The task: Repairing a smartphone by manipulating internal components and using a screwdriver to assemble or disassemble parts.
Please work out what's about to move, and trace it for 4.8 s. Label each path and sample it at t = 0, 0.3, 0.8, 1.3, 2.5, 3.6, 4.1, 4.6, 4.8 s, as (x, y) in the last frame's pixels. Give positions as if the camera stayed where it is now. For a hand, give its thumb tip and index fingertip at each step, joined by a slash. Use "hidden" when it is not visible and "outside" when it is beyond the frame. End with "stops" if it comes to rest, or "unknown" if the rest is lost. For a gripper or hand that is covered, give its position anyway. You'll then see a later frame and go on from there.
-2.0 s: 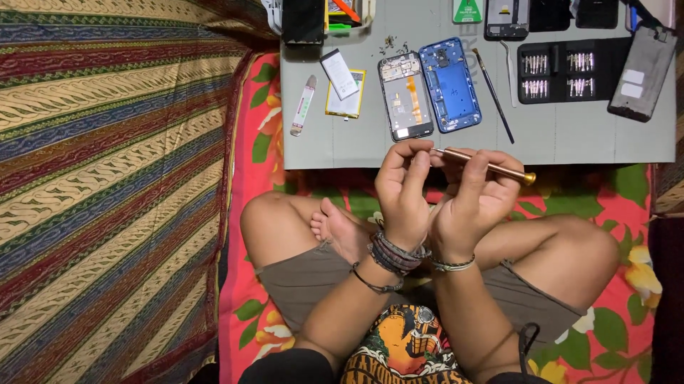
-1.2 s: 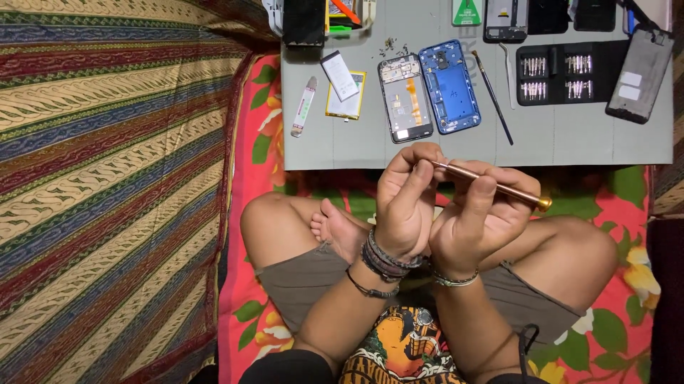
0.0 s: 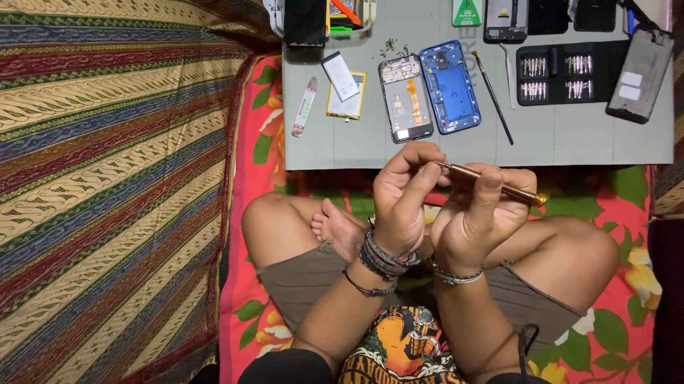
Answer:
copper precision screwdriver with gold cap: (493, 183) (505, 177) (449, 147) (468, 140) (467, 133) (460, 127) (442, 103) stops
left hand: (435, 165)/(441, 159) (400, 149)/(398, 131) (396, 146)/(390, 130) (395, 149)/(390, 136) (394, 148)/(387, 145) (394, 150)/(388, 144) (395, 144)/(390, 137) (423, 128)/(420, 126) (428, 127)/(423, 128)
right hand: (500, 172)/(498, 181) (517, 164)/(509, 173) (438, 132)/(444, 141) (458, 126)/(464, 132) (457, 119)/(460, 126) (445, 115)/(451, 124) (425, 109)/(442, 111) stops

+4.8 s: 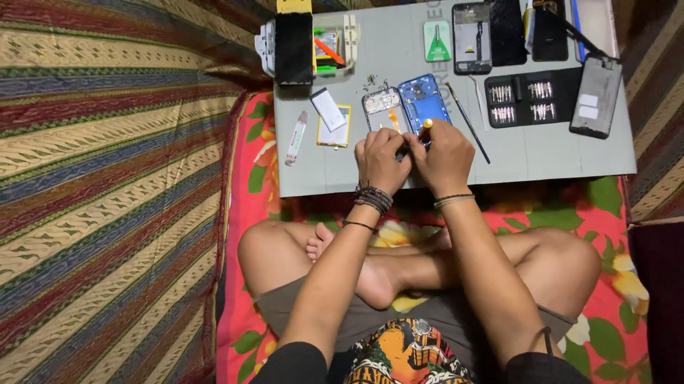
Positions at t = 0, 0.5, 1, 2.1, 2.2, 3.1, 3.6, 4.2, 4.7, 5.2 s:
left hand: (408, 152)/(404, 153) (413, 147)/(411, 147) stops
right hand: (408, 136)/(424, 138) (416, 135)/(418, 125) (409, 139)/(425, 141) (421, 130)/(416, 122) (417, 133)/(420, 126) (415, 134)/(415, 116) (418, 138)/(416, 126) (418, 137)/(420, 132) (418, 137)/(420, 136) (422, 141)/(418, 136)

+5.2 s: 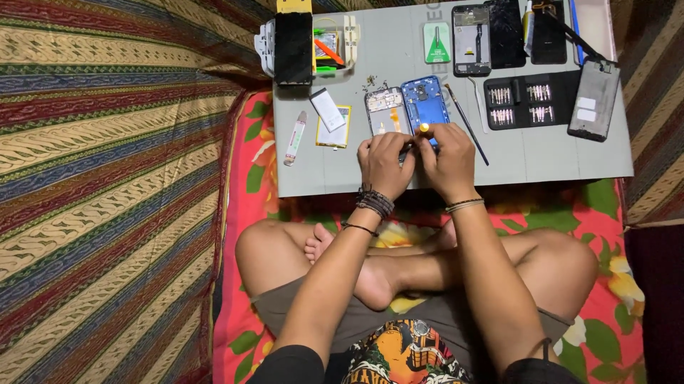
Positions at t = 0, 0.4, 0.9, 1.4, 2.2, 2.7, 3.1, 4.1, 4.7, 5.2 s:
copper precision screwdriver with gold cap: (420, 134) (421, 134) (421, 135) (424, 135) (425, 136) (485, 145) (502, 146) (451, 132) (453, 131) (452, 137)
left hand: (411, 150)/(412, 142) (409, 156)/(411, 137) (408, 160)/(410, 136) (408, 160)/(409, 135) (408, 161)/(409, 135) (414, 160)/(410, 138) (411, 158)/(412, 139) (405, 157)/(408, 135) (397, 157)/(402, 133) (371, 147)/(375, 127)
right hand: (422, 140)/(418, 135) (425, 142)/(418, 137) (420, 141)/(418, 138) (418, 137)/(419, 137) (419, 137)/(420, 137) (492, 145)/(492, 140) (507, 143)/(509, 140) (454, 136)/(455, 128) (457, 138)/(458, 133) (477, 147)/(480, 131)

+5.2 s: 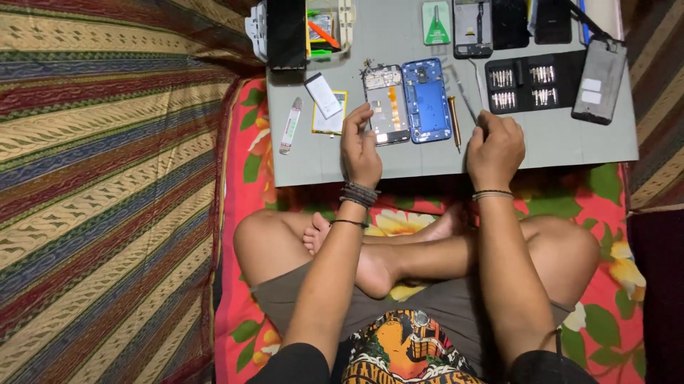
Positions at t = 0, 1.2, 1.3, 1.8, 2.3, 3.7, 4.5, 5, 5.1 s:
copper precision screwdriver with gold cap: (454, 123) (454, 123) (454, 123) (456, 120) (482, 118) (457, 139) (473, 147) (451, 166) (450, 170)
left hand: (370, 133)/(374, 113) (384, 135)/(387, 122) (384, 135)/(387, 123) (389, 135)/(391, 125) (389, 133)/(391, 125) (389, 135)/(393, 127) (411, 139)/(408, 135) (399, 151)/(407, 143) (398, 152)/(406, 144)
right hand: (478, 133)/(481, 116) (475, 138)/(469, 127) (474, 134)/(471, 129) (461, 143)/(469, 118) (464, 134)/(466, 124) (443, 136)/(443, 131) (450, 141)/(456, 137) (437, 156)/(445, 150) (435, 158)/(443, 154)

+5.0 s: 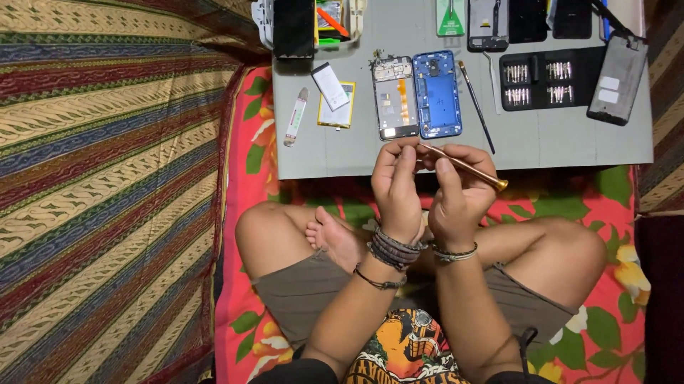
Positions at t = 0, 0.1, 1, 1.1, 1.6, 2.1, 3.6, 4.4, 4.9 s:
copper precision screwdriver with gold cap: (464, 166) (462, 170) (496, 118) (478, 107) (470, 112) (465, 117) stops
thin blue-handled paintbrush: (478, 108) (478, 108) (478, 108) (478, 108) (478, 108) (482, 106) (423, 192) (473, 219) (487, 214)
left hand: (409, 148)/(418, 140) (409, 149)/(417, 142) (391, 145)/(406, 152) (391, 147)/(406, 156) (401, 149)/(412, 151) (405, 149)/(418, 149) (386, 147)/(401, 148) (395, 141)/(410, 143) (383, 142)/(401, 152)
right hand: (449, 154)/(457, 149) (446, 157)/(455, 153) (474, 136)/(475, 126) (471, 130)/(475, 117) (466, 128)/(472, 122) (483, 135)/(491, 120) (394, 168)/(396, 160) (459, 207)/(446, 195) (464, 201)/(467, 190)

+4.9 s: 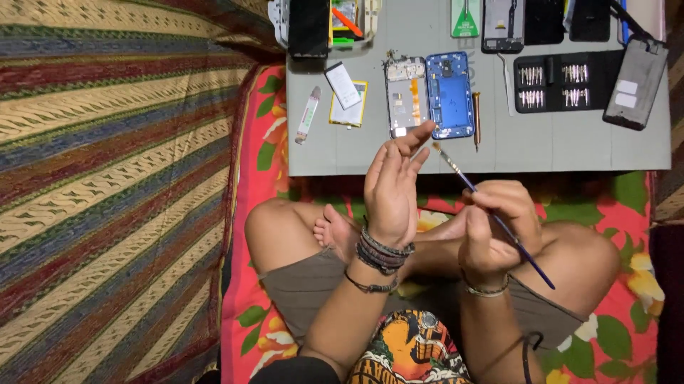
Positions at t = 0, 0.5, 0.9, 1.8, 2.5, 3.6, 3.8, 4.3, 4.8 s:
thin blue-handled paintbrush: (495, 217) (484, 223) (504, 232) (506, 241) (499, 242) (519, 250) (524, 215) (505, 118) (503, 116)
left hand: (391, 142)/(409, 153) (402, 151)/(415, 164) (415, 156)/(428, 171) (413, 155)/(431, 158) (400, 151)/(417, 156) (414, 161)/(432, 166) (398, 152)/(415, 156) (414, 132)/(424, 137) (409, 137)/(420, 139)
right hand: (471, 204)/(474, 194) (450, 201)/(452, 198) (473, 210)/(484, 198) (484, 225)/(486, 219) (466, 215)/(469, 214) (493, 235)/(493, 230) (502, 190)/(498, 192) (466, 135)/(503, 102) (490, 126)/(487, 110)

